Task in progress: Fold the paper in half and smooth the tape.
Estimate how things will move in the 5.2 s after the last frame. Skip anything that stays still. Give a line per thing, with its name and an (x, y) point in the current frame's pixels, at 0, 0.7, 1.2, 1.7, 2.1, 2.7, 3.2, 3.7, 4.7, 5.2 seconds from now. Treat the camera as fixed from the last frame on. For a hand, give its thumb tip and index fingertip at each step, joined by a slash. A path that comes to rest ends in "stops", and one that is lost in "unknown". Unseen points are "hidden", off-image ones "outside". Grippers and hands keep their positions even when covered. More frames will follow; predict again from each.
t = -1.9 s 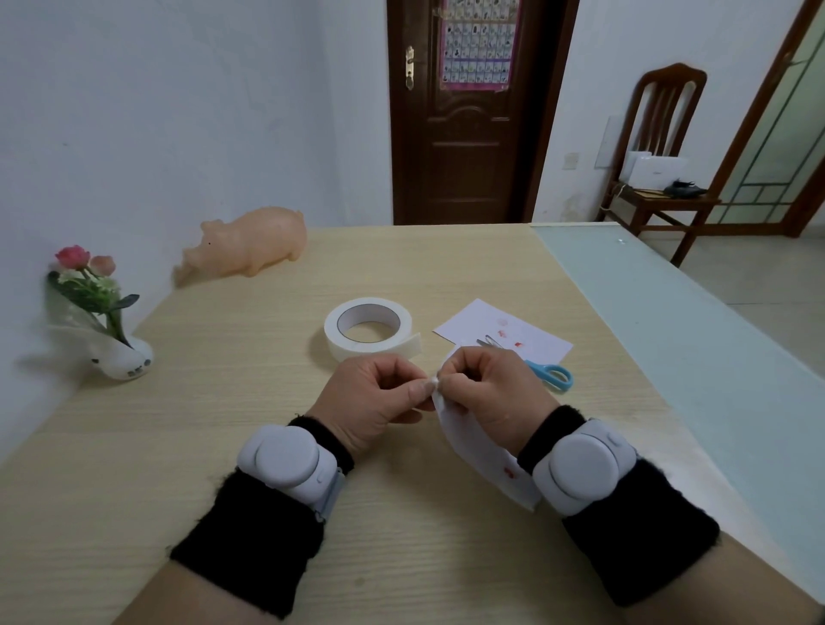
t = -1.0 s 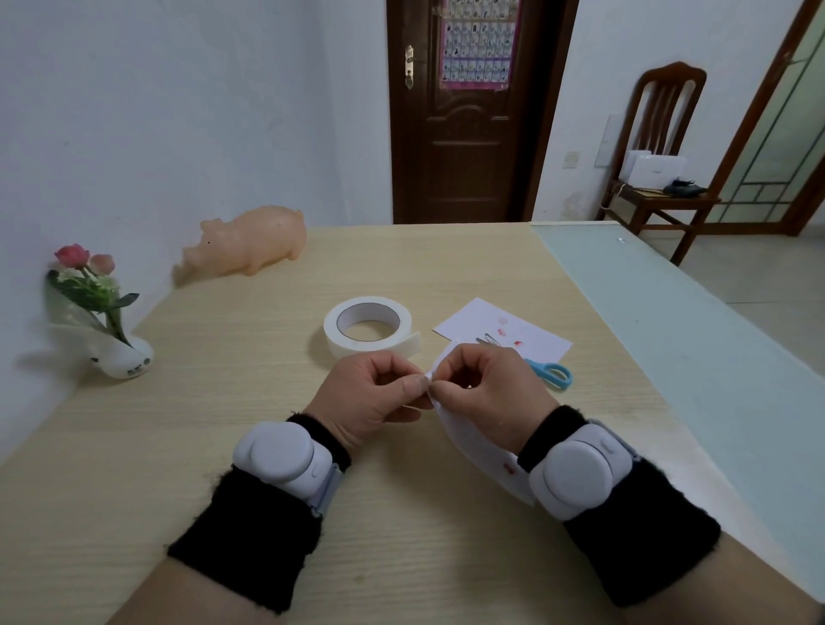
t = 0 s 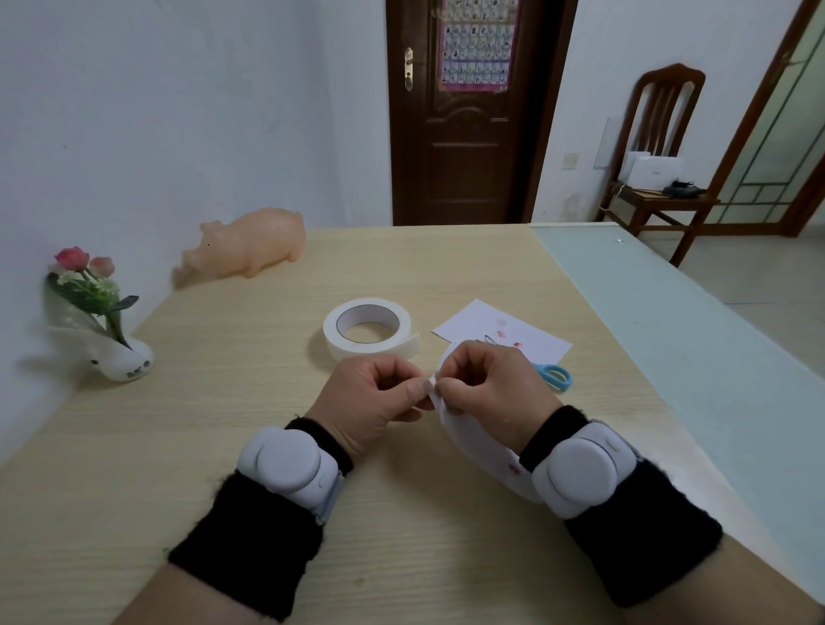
white paper with red paw prints and taped corners: (489, 443) (474, 444) (474, 446) (473, 448) (474, 452) (469, 449) (469, 449) (465, 445) (448, 452) (447, 454)
left hand: (428, 383)/(429, 388) (423, 378)/(424, 378) (423, 378)/(428, 380) (422, 377)/(427, 379) (426, 381)/(430, 384) (412, 366)/(415, 370) (414, 364)/(415, 370) (414, 369)/(410, 364) (423, 386)/(420, 377) (428, 386)/(424, 380)
right hand: (437, 385)/(438, 387) (425, 380)/(431, 383) (428, 382)/(432, 383) (432, 379)/(437, 380) (431, 382)/(435, 385) (428, 386)/(432, 386) (421, 397)/(426, 394) (424, 389)/(423, 383) (427, 381)/(430, 386) (439, 380)/(441, 388)

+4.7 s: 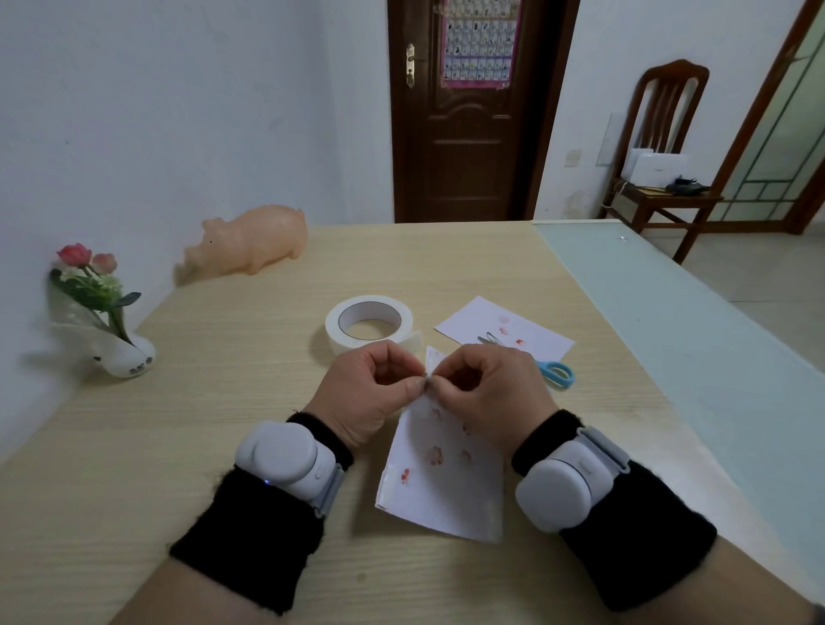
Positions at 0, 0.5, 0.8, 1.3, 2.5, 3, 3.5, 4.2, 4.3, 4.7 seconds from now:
white paper with red paw prints and taped corners: (450, 448) (449, 451) (450, 448) (449, 452) (452, 448) (455, 448) (464, 446) (431, 406) (425, 401) (419, 393)
left hand: (425, 382)/(421, 374) (429, 383)/(426, 376) (424, 382)/(427, 376) (426, 382)/(427, 375) (421, 382)/(419, 372) (423, 384)/(421, 373) (423, 380)/(420, 371) (379, 352)/(381, 340) (370, 348)/(372, 336) (361, 344)/(365, 333)
right hand: (429, 377)/(432, 382) (441, 377)/(443, 385) (426, 381)/(436, 384) (439, 376)/(444, 386) (439, 373)/(437, 385) (437, 372)/(438, 388) (434, 374)/(436, 388) (519, 339)/(510, 351) (520, 343)/(513, 358) (533, 342)/(521, 358)

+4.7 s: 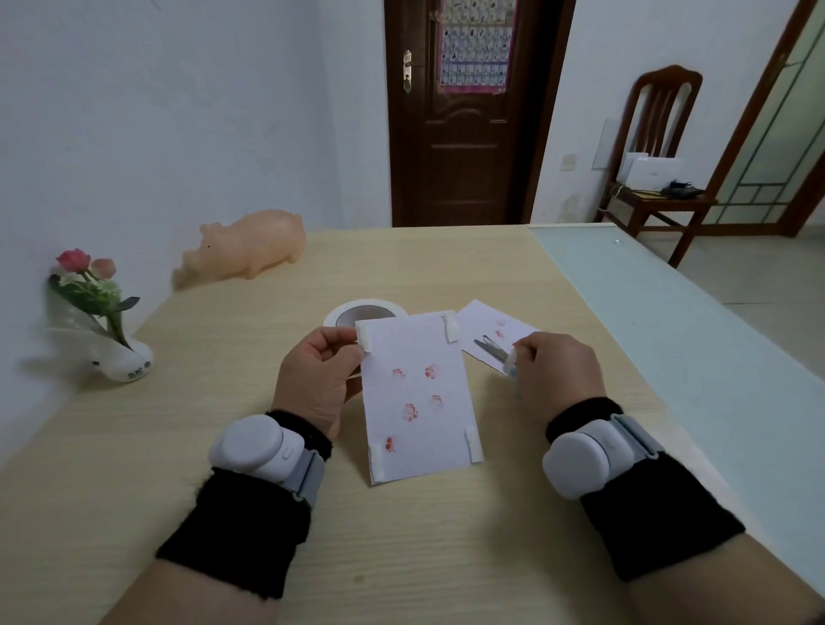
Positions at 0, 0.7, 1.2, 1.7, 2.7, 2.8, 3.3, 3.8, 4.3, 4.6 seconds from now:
white paper with red paw prints and taped corners: (416, 396) (414, 394) (414, 394) (428, 384) (453, 451) (455, 453) (452, 469) (450, 473) (445, 445) (461, 438)
left hand: (359, 348)/(362, 336) (356, 346)/(360, 335) (358, 346)/(359, 334) (369, 345)/(369, 333) (420, 375)/(415, 387) (423, 380)/(417, 389) (418, 386)/(417, 396) (421, 382)/(420, 398) (414, 369)/(413, 372) (420, 377)/(416, 375)
right hand: (529, 345)/(517, 361) (535, 346)/(507, 351) (518, 348)/(496, 331) (476, 344)/(468, 328) (442, 371)/(438, 370) (440, 372)/(436, 372) (449, 380)/(434, 378) (444, 382)/(433, 385) (429, 373)/(422, 374) (428, 372)/(425, 376)

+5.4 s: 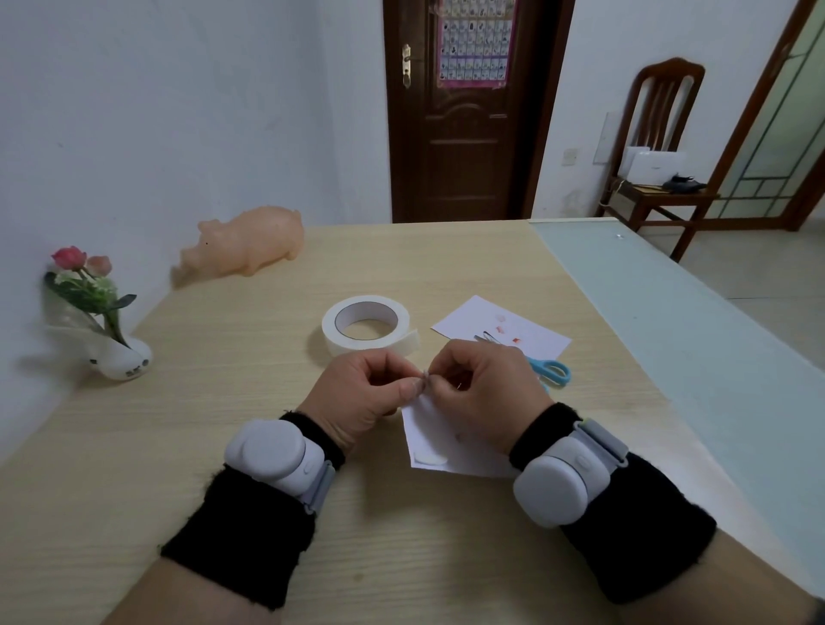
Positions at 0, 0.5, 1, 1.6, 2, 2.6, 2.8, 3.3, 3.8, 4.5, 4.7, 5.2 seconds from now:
white paper with red paw prints and taped corners: (464, 436) (461, 450) (447, 452) (453, 457) (455, 457) (446, 445) (452, 451) (458, 454) (457, 455) (442, 434) (437, 427) (404, 384)
left hand: (427, 383)/(429, 379) (416, 374)/(415, 380) (415, 371)/(411, 377) (422, 377)/(421, 381) (423, 378)/(422, 380) (410, 365)/(408, 370) (420, 372)/(419, 376) (425, 377)/(426, 379) (426, 376)/(424, 380) (391, 351)/(391, 360) (381, 345)/(382, 355) (335, 327)/(339, 334)
right hand: (429, 377)/(428, 384) (432, 373)/(434, 381) (431, 369)/(436, 380) (430, 368)/(436, 384) (432, 369)/(436, 384) (443, 369)/(446, 381) (429, 358)/(439, 377) (432, 367)/(437, 381) (438, 371)/(442, 383) (469, 354)/(473, 366) (488, 344)/(492, 357) (512, 361)/(511, 363)

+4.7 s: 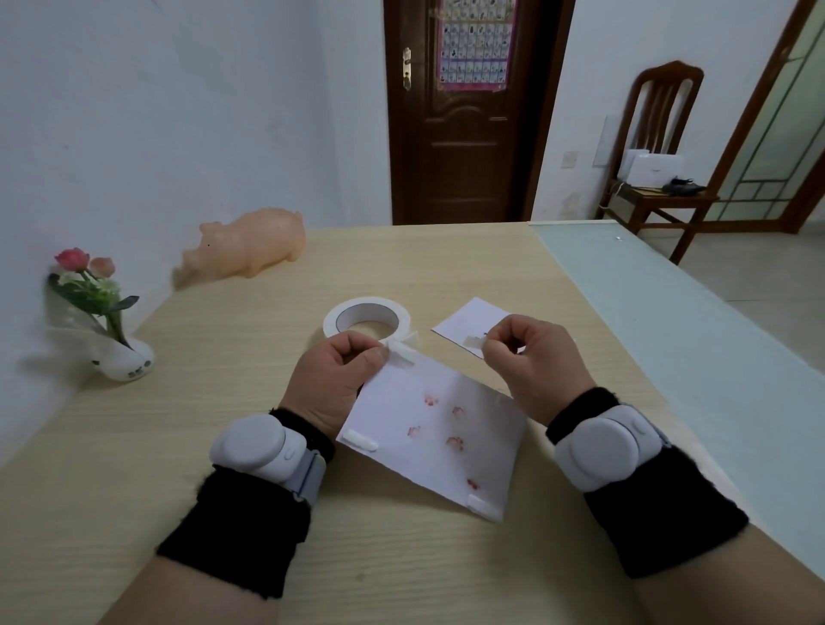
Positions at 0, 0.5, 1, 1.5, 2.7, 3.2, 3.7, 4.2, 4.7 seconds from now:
white paper with red paw prints and taped corners: (437, 428) (405, 385) (404, 386) (408, 374) (442, 447) (440, 443) (449, 446) stops
left hand: (382, 346)/(383, 355) (336, 328)/(340, 335) (337, 329)/(340, 335) (338, 325)/(337, 337) (416, 379)/(422, 381) (418, 374)/(423, 373) (424, 379)/(431, 374) stops
right hand: (488, 345)/(492, 358) (512, 362)/(511, 363) (511, 352)/(507, 352) (470, 349)/(477, 364) (464, 359)/(445, 358) (438, 359)/(442, 369) (428, 373)/(437, 377) (429, 375)/(438, 380) (439, 372)/(446, 378)

